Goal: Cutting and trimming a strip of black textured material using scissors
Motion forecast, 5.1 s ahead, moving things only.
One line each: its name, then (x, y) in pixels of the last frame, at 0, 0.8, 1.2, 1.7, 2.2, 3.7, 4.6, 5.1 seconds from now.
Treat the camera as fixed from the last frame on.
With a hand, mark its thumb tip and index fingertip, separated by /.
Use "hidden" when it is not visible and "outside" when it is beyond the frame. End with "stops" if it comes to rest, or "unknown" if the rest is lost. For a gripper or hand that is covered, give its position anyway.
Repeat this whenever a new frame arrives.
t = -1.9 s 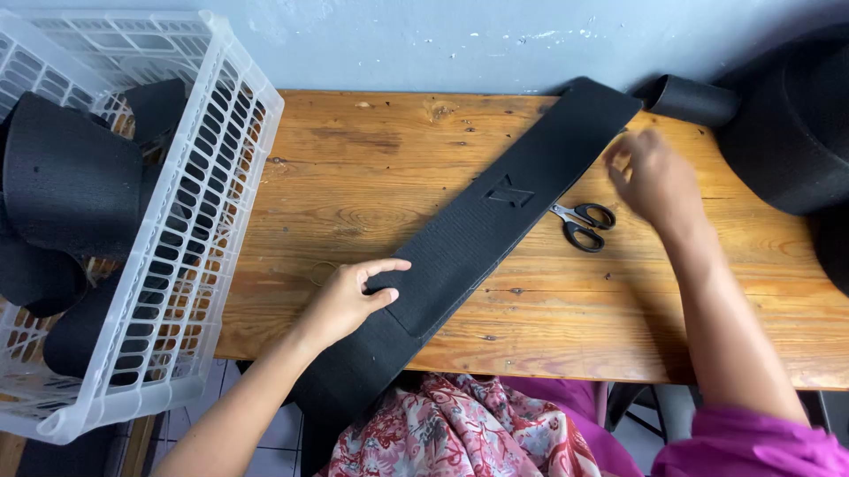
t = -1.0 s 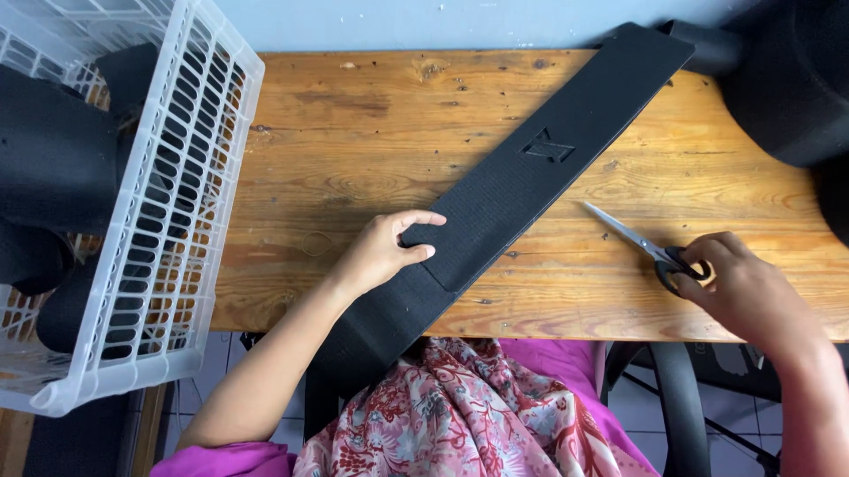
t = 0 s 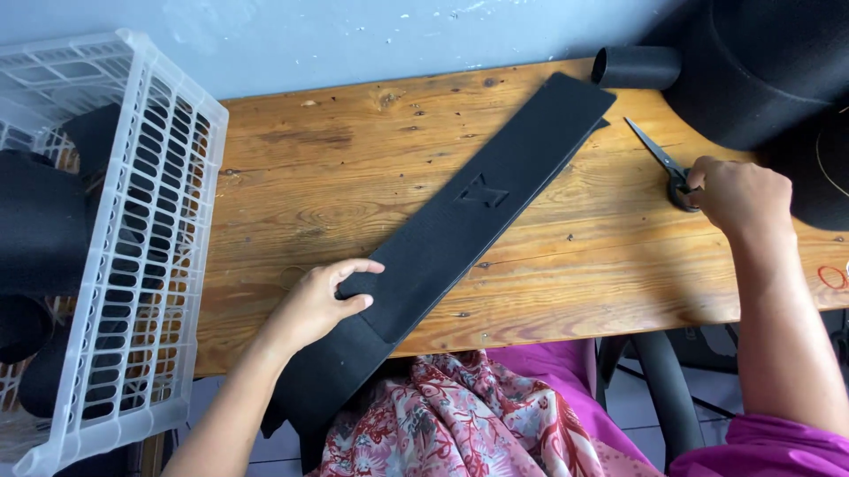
layered black textured strip with logo: (438, 245) (414, 266) (407, 268) (413, 265) (413, 269) (436, 257) stops
left hand: (368, 302)/(384, 271) (331, 332)/(345, 297) (317, 341)/(333, 310) (311, 344)/(320, 291) (310, 344)/(322, 291) (334, 316)/(349, 268) (334, 317)/(343, 272) (333, 317)/(343, 272)
right hand: (691, 201)/(694, 186) (564, 124)/(571, 118) (567, 139)/(566, 119) (582, 148)/(581, 127) (581, 164)/(568, 139) (609, 140)/(609, 126) (595, 153)/(596, 130) (587, 152)/(594, 128)

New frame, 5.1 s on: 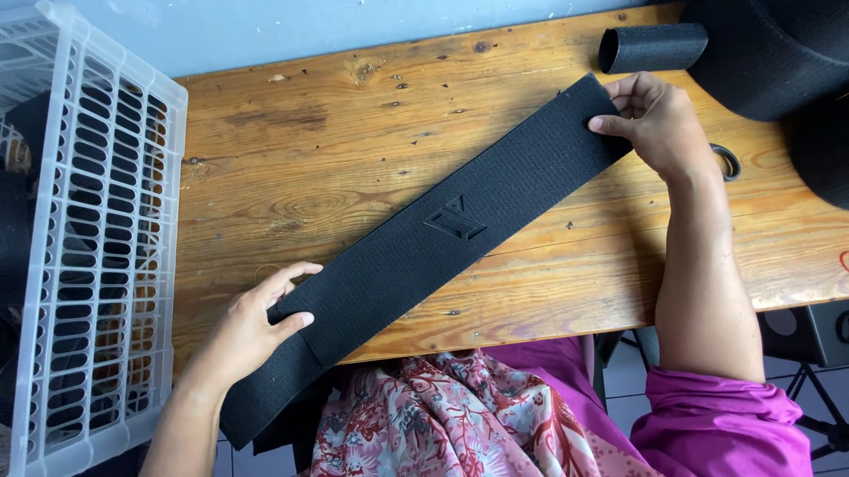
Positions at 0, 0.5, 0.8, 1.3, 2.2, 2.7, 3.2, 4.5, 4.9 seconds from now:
layered black textured strip with logo: (418, 252) (423, 246) (441, 227) (463, 211) (463, 218) (462, 216) (438, 233) (464, 219) (465, 218)
left hand: (310, 320)/(320, 271) (313, 311)/(322, 260) (340, 280)/(352, 236) (371, 247)/(385, 215) (366, 253)/(384, 208) (363, 253)/(382, 210) (370, 255)/(383, 213) (357, 249)/(363, 247) (370, 244)/(363, 252)
right hand: (590, 126)/(599, 98) (600, 120)/(612, 83) (624, 116)/(632, 85) (667, 113)/(670, 93) (672, 124)/(665, 107) (674, 121)/(670, 104) (445, 229)/(449, 183) (416, 284)/(384, 241) (415, 283)/(383, 240)

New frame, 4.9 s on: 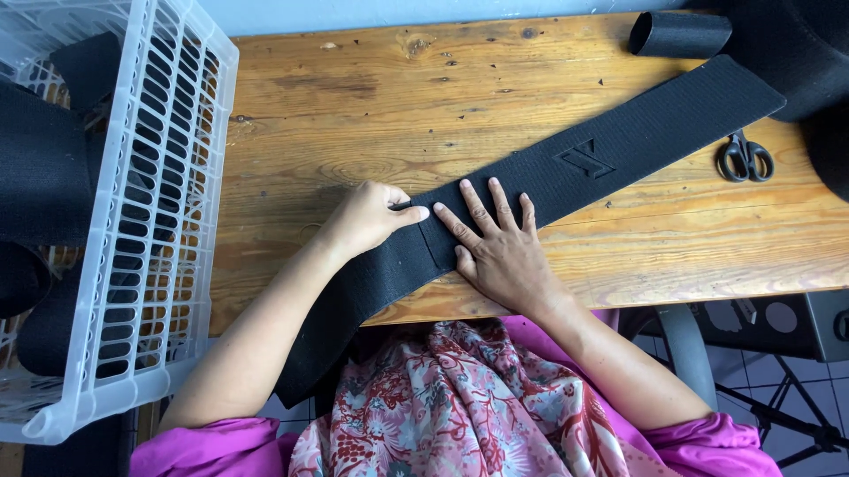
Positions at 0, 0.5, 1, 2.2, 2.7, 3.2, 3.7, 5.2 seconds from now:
layered black textured strip with logo: (515, 191) (486, 208) (478, 207) (470, 213) (471, 212) (471, 211) (471, 210) (483, 203)
left hand: (416, 213)/(406, 221) (391, 226)/(385, 225) (379, 232)/(374, 222) (370, 230)/(364, 221) (375, 230)/(358, 228) (375, 230)/(358, 229) (373, 229)/(358, 228) (388, 226)/(371, 224)
right hand: (461, 252)/(435, 207) (519, 184)/(514, 149) (642, 129)/(688, 100) (673, 129)/(693, 133) (677, 125)/(691, 116) (672, 125)/(691, 110) (671, 123)/(689, 111) (682, 111)/(700, 101)

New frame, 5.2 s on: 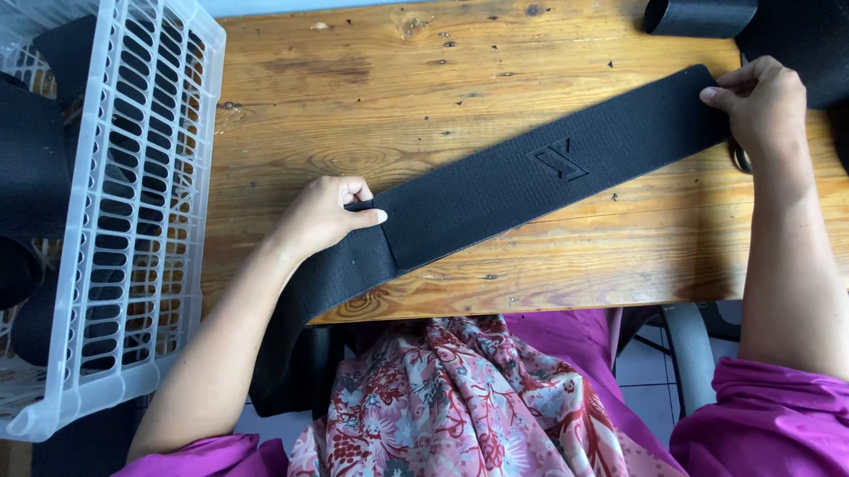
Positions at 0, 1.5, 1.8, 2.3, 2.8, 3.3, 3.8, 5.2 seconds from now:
layered black textured strip with logo: (486, 193) (491, 191) (490, 189) (489, 188) (496, 183) (492, 188) (500, 188) (511, 185)
black-handled scissors: (756, 142) (756, 142) (756, 142) (756, 142) (756, 142) (768, 120) (814, 197) (441, 330)
left hand: (384, 218)/(366, 216) (388, 222)/(377, 219) (389, 221)/(384, 217) (387, 218)/(384, 214) (391, 219)/(388, 212) (392, 218)/(382, 216) (406, 213)/(391, 211) (413, 211)/(410, 205)
right hand: (703, 94)/(724, 83) (422, 280)/(402, 234) (425, 276)/(401, 234) (426, 278)/(402, 236) (453, 275)/(447, 225) (753, 152)/(786, 143) (809, 224)/(788, 227) (490, 333)/(497, 370)

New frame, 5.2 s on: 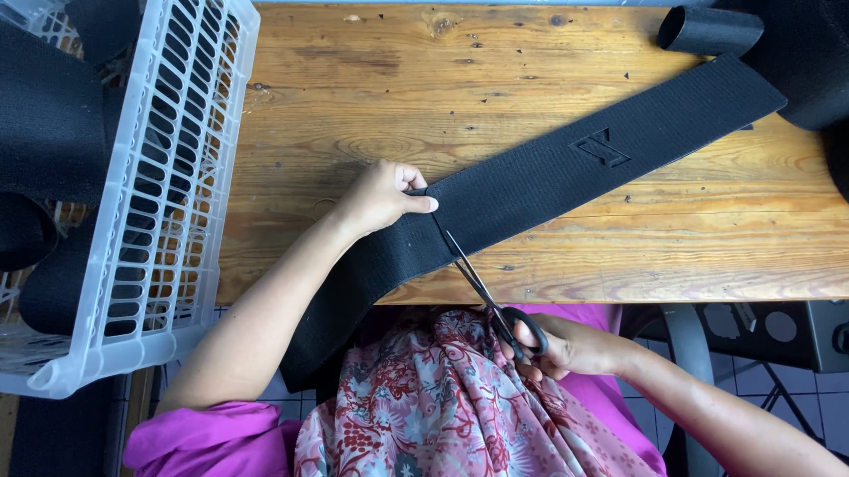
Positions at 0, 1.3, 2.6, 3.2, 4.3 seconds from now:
layered black textured strip with logo: (528, 186) (523, 198) (569, 218) stops
black-handled scissors: (488, 299) (603, 245) (671, 132) (654, 139) (547, 334)
left hand: (431, 206)/(428, 199) (435, 215)/(419, 214) (468, 212)/(465, 204) (467, 210)/(461, 200) (477, 209)/(462, 200)
right hand: (508, 322)/(509, 362) (658, 283)/(598, 313) (633, 157)/(641, 157) (620, 164)/(628, 164) (571, 351)/(572, 389)

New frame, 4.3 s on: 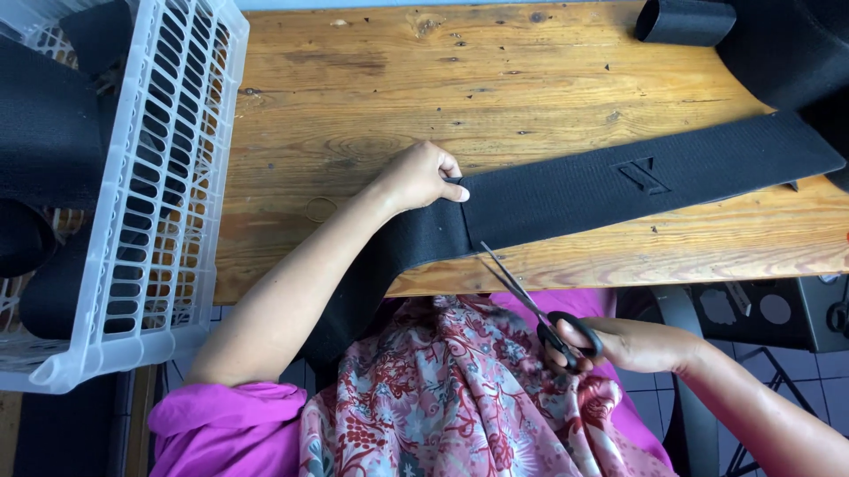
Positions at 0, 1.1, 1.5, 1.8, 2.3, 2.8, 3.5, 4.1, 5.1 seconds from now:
black-handled scissors: (537, 311) (496, 286) (496, 282) stops
right hand: (562, 328)/(566, 368) (504, 299)/(501, 343) (502, 289)/(498, 335) (502, 293)/(498, 336) (500, 289)/(490, 330) (500, 294)/(489, 333) (495, 303)/(488, 341) (499, 296)/(491, 338) (489, 299)/(489, 340)

